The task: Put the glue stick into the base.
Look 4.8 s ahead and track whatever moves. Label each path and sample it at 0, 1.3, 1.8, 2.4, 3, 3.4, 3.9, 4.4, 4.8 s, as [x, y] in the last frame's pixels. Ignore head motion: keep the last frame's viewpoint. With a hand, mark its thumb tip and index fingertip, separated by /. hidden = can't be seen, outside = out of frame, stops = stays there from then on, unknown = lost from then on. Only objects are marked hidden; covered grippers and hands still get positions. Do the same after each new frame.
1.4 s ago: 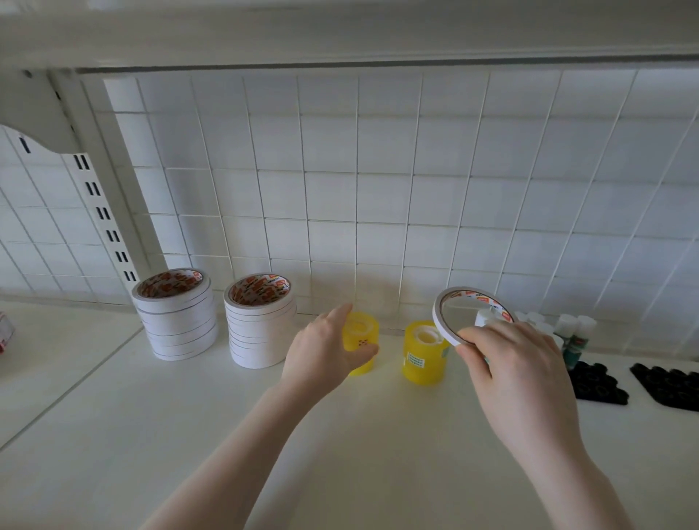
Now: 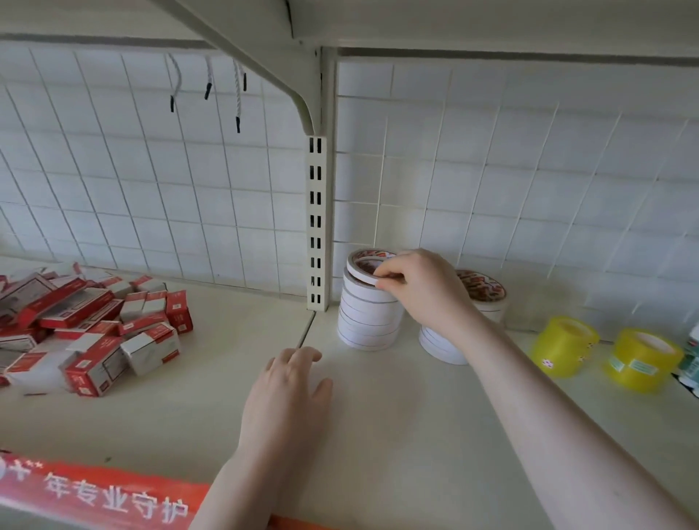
left hand: [327, 364]/[320, 339] [323, 367]/[325, 351] [322, 368]/[328, 353] [462, 405]/[449, 367] outside outside outside outside outside
right hand: [381, 276]/[383, 284] [370, 284]/[365, 283] [417, 263]/[406, 257] outside outside unknown

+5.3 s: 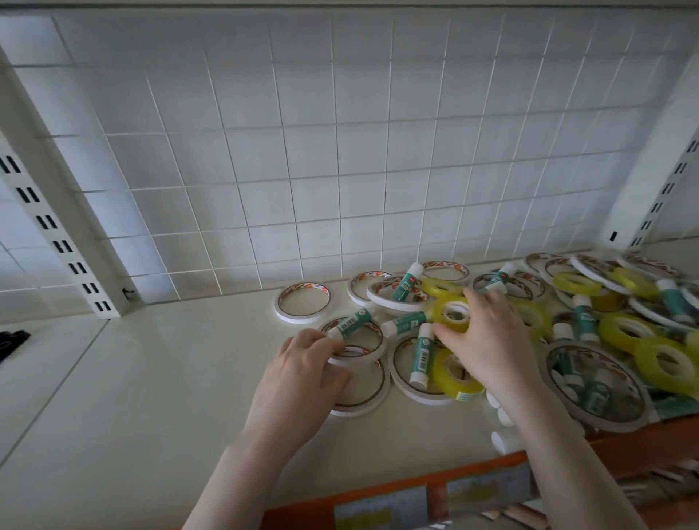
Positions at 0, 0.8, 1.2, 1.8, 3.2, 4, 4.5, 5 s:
yellow clear tape roll: [453, 314] [519, 334] [539, 337] [538, 333] outside outside outside outside
green and white glue stick: [407, 282] [407, 282] [408, 284] [417, 258] outside outside outside outside
left hand: [343, 358]/[347, 335] [394, 306]/[399, 280] [410, 275]/[409, 265] [421, 255]/[427, 245] outside outside outside outside
right hand: [430, 318]/[462, 288] [490, 347]/[521, 303] [510, 346]/[537, 304] [511, 339]/[535, 296] outside outside outside outside

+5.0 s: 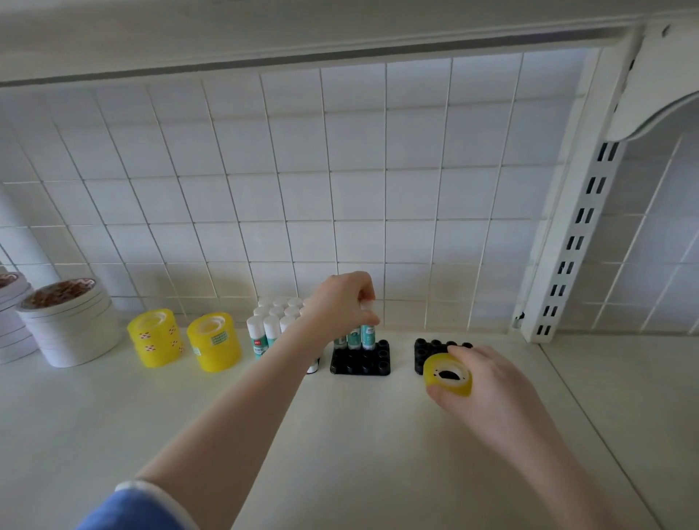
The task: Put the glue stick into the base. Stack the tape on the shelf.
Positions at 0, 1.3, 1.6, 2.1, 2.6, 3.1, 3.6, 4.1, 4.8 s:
yellow clear tape roll: [448, 375] [217, 306] [207, 316] stops
left hand: [376, 318]/[371, 301] [116, 418]/[115, 394] [114, 406]/[122, 381] [115, 402]/[125, 376] [121, 407]/[132, 385] [277, 408]/[266, 378] [508, 464]/[490, 420] outside outside
right hand: [425, 369]/[441, 325] [191, 322]/[211, 281] [185, 334]/[200, 297] [193, 341]/[205, 315] [198, 307]/[209, 266] [476, 367]/[476, 328] outside outside outside

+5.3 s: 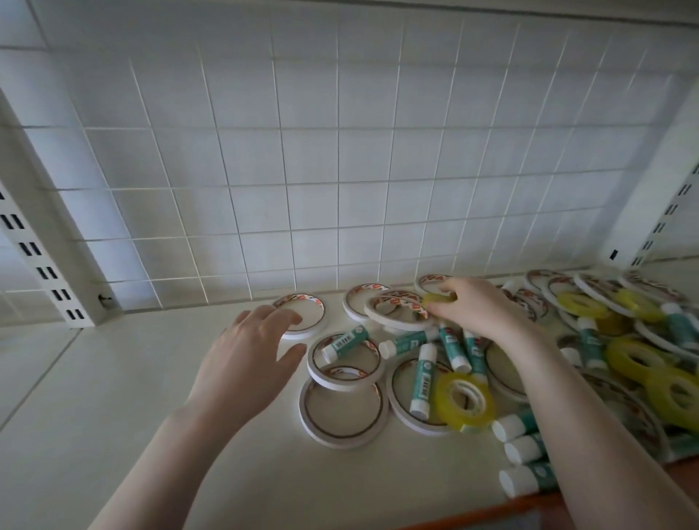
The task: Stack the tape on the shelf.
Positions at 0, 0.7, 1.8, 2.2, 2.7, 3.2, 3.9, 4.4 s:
yellow clear tape roll: [439, 298] [467, 315] [315, 380] outside outside outside outside outside
white double-sided tape roll: [400, 310] [401, 311] [174, 356] outside outside outside outside outside
left hand: [304, 334]/[302, 306] [383, 313]/[391, 291] [163, 416]/[172, 398] outside outside outside outside outside
right hand: [425, 299]/[437, 279] [445, 325]/[452, 277] [291, 407]/[301, 352] outside outside outside outside outside

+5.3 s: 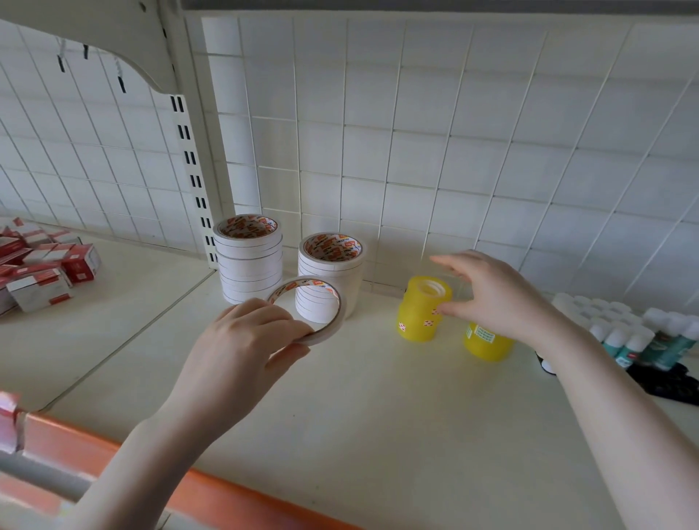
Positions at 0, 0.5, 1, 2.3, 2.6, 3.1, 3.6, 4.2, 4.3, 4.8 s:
white double-sided tape roll: [305, 310] [270, 268] [246, 220] [242, 220] [240, 220] [234, 224] hidden hidden hidden hidden
left hand: [304, 343]/[305, 338] [265, 305]/[271, 295] [248, 240]/[253, 237] [242, 247]/[247, 239] [234, 244]/[246, 225] [297, 365]/[298, 327] outside/[682, 477] outside outside outside
right hand: [435, 306]/[429, 253] [394, 335]/[390, 318] [357, 351]/[358, 359] [356, 348]/[356, 357] [356, 353]/[364, 363] [500, 450]/[512, 421] outside unknown

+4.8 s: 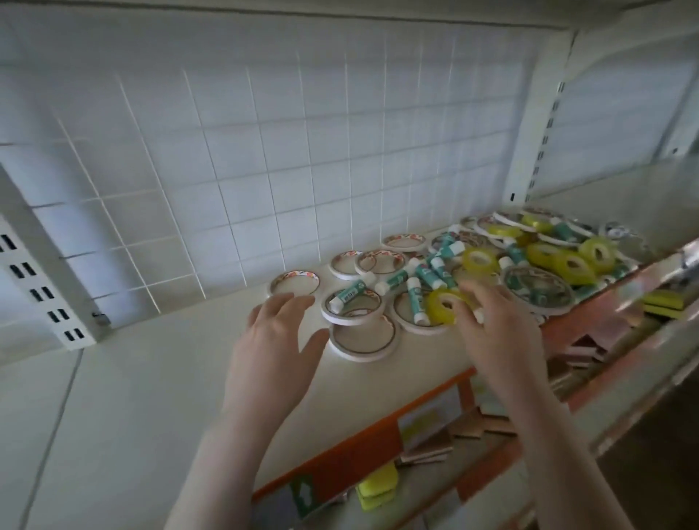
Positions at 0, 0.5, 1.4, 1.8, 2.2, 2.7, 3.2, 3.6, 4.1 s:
green and white glue stick: [392, 281] [392, 281] [391, 279] [413, 261] [435, 258] [427, 266] [390, 274] [209, 359] outside
green and white glue stick: [351, 293] [351, 293] [351, 293] [351, 293] [359, 276] [348, 283] [280, 306] outside hidden
left hand: [322, 329]/[310, 295] [336, 326]/[312, 303] [325, 292]/[308, 271] [344, 269]/[337, 255] [368, 272]/[362, 267] [360, 264]/[359, 256] [288, 284]/[281, 271] outside unknown
right hand: [457, 300]/[462, 280] [412, 263]/[397, 251] [394, 282]/[389, 270] [412, 267]/[403, 257] [432, 263]/[428, 248] [422, 261]/[421, 253] [383, 269]/[384, 255] [200, 341]/[191, 321] outside

